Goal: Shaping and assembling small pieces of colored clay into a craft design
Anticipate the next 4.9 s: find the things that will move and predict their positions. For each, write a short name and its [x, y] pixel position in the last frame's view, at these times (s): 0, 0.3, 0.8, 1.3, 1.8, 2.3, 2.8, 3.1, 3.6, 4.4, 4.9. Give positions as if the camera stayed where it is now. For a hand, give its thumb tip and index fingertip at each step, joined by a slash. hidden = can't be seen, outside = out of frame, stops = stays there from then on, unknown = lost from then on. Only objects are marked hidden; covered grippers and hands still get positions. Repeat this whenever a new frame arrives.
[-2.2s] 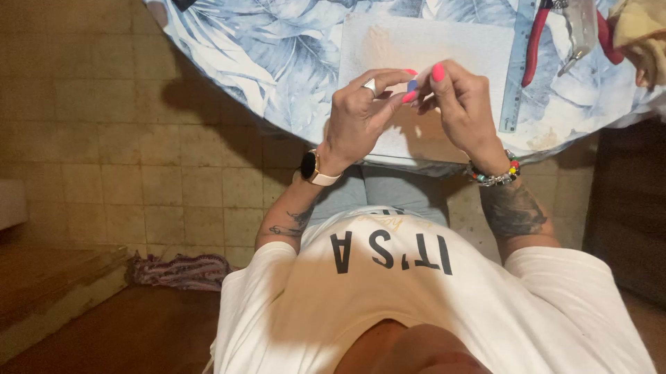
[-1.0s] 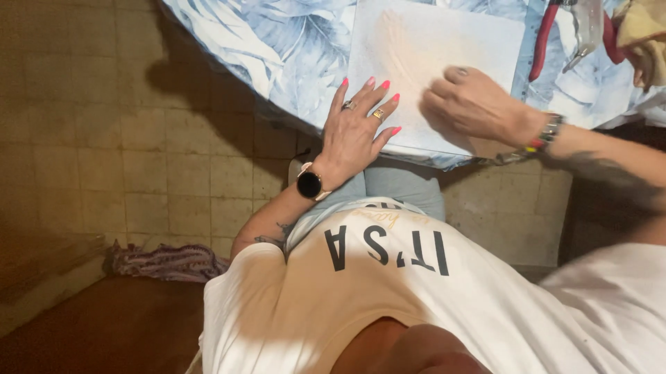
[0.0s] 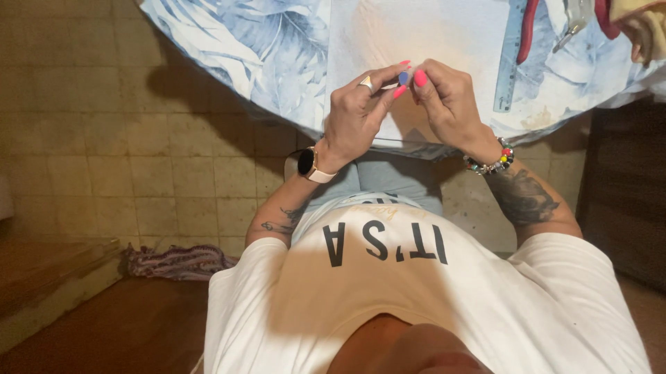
small blue petal-shaped piece: [403, 78] [397, 81] [397, 82] [398, 84] [401, 84] [401, 81] [401, 80] [396, 86] [396, 83] [391, 86] [388, 86]
left hand: [397, 90]/[406, 65] [391, 89]/[400, 70] [397, 90]/[394, 76] [398, 94]/[396, 76] [389, 90]/[395, 76] [389, 92]/[397, 73] [386, 93]/[394, 75] [392, 94]/[394, 78] [389, 91]/[396, 74] [388, 94]/[393, 72] [383, 109]/[366, 76]
right hand: [417, 75]/[409, 95] [402, 85]/[399, 98] [401, 87]/[398, 98] [403, 84]/[396, 97] [406, 78]/[403, 97] [411, 75]/[400, 97] [394, 85]/[398, 96] [402, 78]/[396, 95] [405, 77]/[399, 99] [397, 86]/[387, 93] [392, 86]/[385, 101]

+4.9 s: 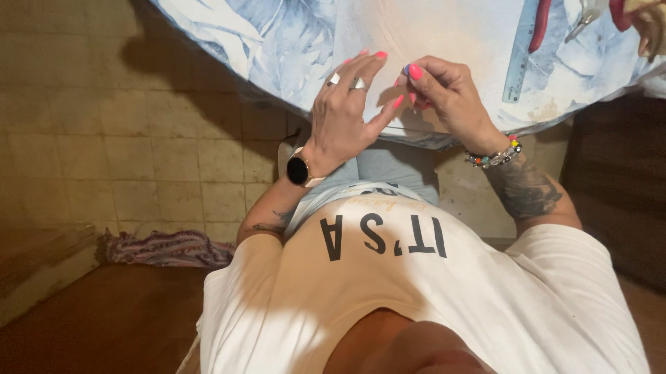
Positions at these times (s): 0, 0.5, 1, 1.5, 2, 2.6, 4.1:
small blue petal-shaped piece: [406, 71] [411, 70] [416, 70] [422, 69] [425, 72] [415, 82] [406, 82]
left hand: [398, 96]/[383, 58] [394, 114]/[383, 84] [403, 130]/[384, 86] [416, 91]/[423, 51] [422, 90]/[431, 45] [416, 95]/[428, 65] [404, 91]/[417, 67]
right hand: [410, 71]/[400, 87] [372, 5]/[385, 17] [488, 95]/[491, 82] [428, 70]/[415, 87] [431, 71]/[417, 89] [419, 79]/[401, 88] [424, 71]/[399, 95]

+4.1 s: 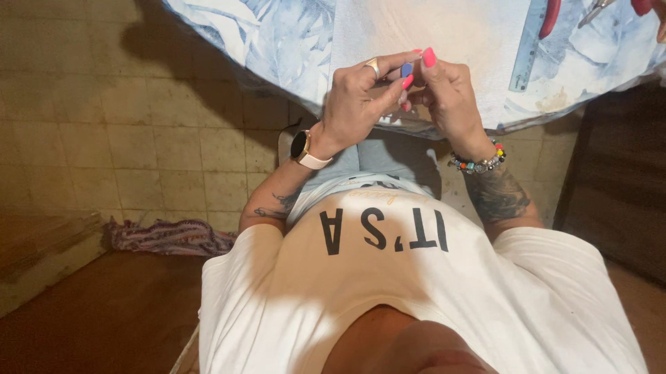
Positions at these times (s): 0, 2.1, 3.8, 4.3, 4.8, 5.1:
small blue petal-shaped piece: [406, 70] outside hidden outside outside hidden
left hand: [404, 79]/[417, 54] outside outside outside outside outside
right hand: [424, 58]/[399, 83] outside unknown

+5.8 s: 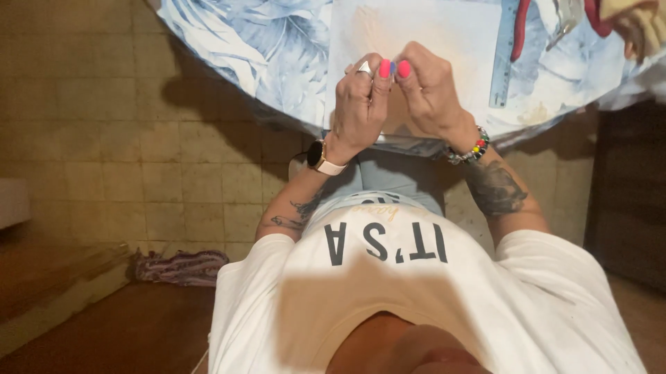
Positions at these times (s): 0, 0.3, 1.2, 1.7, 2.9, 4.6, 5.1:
small blue petal-shaped piece: [393, 69] [392, 68] hidden hidden [404, 78] hidden hidden
left hand: [386, 66]/[383, 91] [379, 74]/[379, 83] [393, 129]/[393, 97] [394, 132]/[393, 99] [399, 88]/[406, 60] [393, 123]/[383, 82] [393, 92]/[384, 59]

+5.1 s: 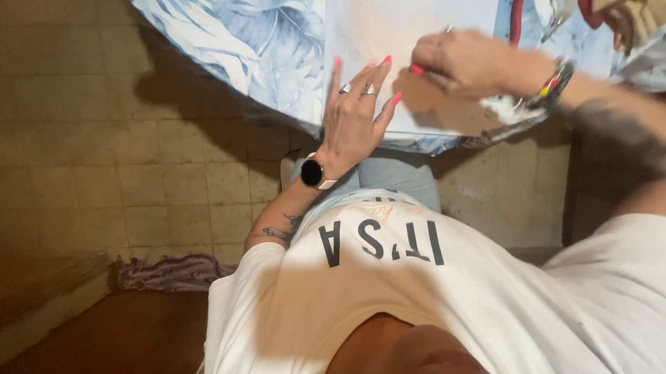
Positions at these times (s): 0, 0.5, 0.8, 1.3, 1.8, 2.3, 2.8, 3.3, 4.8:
left hand: [397, 97]/[388, 64] [395, 84]/[396, 67] [393, 111]/[388, 82] [395, 124]/[383, 90] [391, 133]/[383, 91] [391, 137]/[381, 91] [390, 91]/[400, 68] [395, 89]/[399, 74] [392, 137]/[387, 105]
right hand: [418, 75]/[433, 73] [401, 71]/[404, 84] [427, 84]/[442, 82] [355, 32]/[362, 28] [412, 87]/[415, 80] [408, 75]/[413, 70] [403, 66]/[405, 79] [401, 71]/[405, 87] [386, 82]/[389, 80]

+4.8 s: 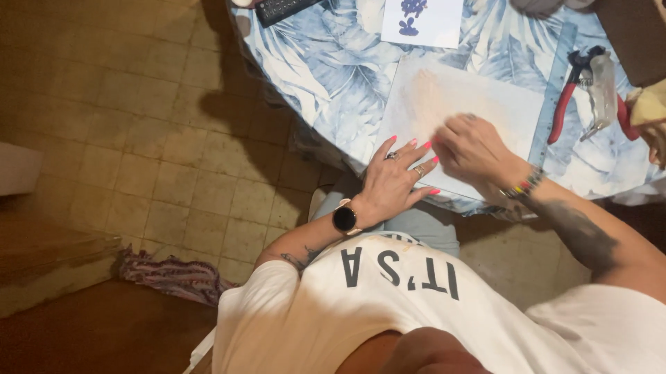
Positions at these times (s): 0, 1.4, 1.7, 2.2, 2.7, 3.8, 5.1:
left hand: [436, 192]/[437, 164] [435, 197]/[438, 166] [433, 195]/[438, 166] [431, 195]/[437, 166] [437, 203]/[435, 165] [437, 207]/[439, 163] [446, 186]/[446, 150]
right hand: [441, 144]/[444, 144] [467, 162]/[473, 156] [467, 160]/[470, 156] [442, 131]/[447, 124] [468, 166]/[473, 165] [422, 114]/[428, 107] [497, 155]/[501, 157]

